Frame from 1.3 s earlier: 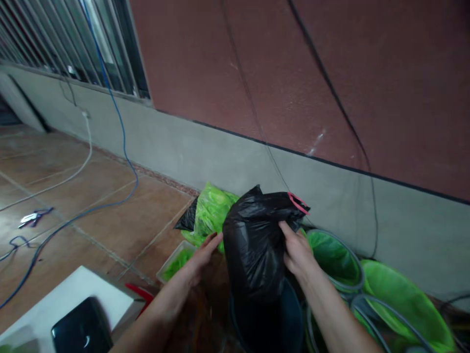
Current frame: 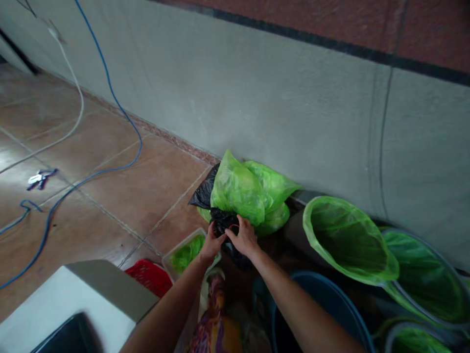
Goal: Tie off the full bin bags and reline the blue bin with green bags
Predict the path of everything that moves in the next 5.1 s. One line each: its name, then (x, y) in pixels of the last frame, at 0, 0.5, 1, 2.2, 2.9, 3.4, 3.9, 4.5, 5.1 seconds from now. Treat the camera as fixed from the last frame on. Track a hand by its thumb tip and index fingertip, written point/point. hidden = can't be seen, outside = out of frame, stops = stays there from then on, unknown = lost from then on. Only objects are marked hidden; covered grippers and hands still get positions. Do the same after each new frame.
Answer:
black bin bag with red drawstring: (229, 233) (218, 220) (211, 210) (206, 228) stops
right hand: (229, 228)/(239, 214) (228, 234)/(224, 224) (228, 217)/(231, 207) (233, 260)/(228, 254) outside unknown

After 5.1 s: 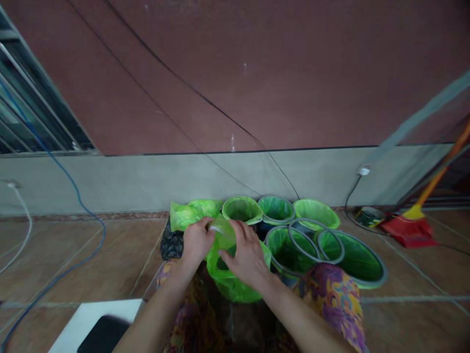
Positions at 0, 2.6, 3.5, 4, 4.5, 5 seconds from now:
empty green bin bag: (228, 265) (243, 196) (243, 240) (245, 237) (245, 234) (270, 201)
left hand: (209, 228)/(213, 220) (193, 225)/(196, 221) (191, 242)/(192, 240) unknown
right hand: (228, 245)/(232, 219) (291, 239)/(280, 232) unknown

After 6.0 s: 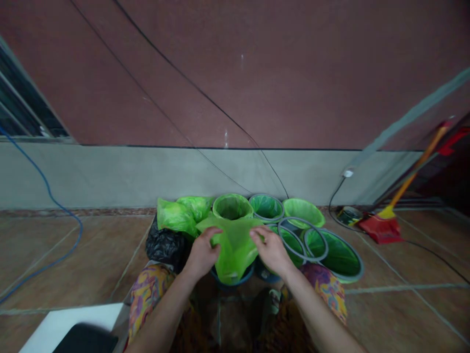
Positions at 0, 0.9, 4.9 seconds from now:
empty green bin bag: (234, 246) (230, 280) (237, 270)
left hand: (216, 247)/(222, 233) (219, 309)/(246, 308) (216, 277)/(221, 281)
right hand: (253, 234)/(248, 235) (217, 247)/(206, 230) (258, 273)/(259, 268)

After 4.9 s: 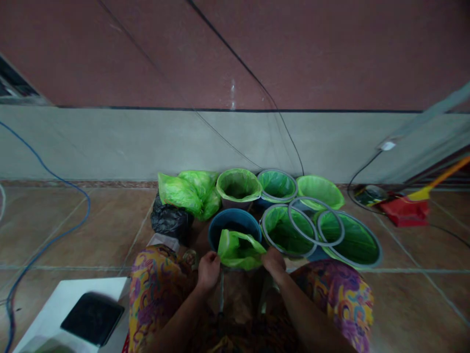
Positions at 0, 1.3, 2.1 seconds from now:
left hand: (218, 258)/(222, 262) (217, 225)/(218, 223) (216, 223)/(219, 224)
right hand: (262, 255)/(263, 249) (262, 228)/(259, 229) (254, 222)/(251, 224)

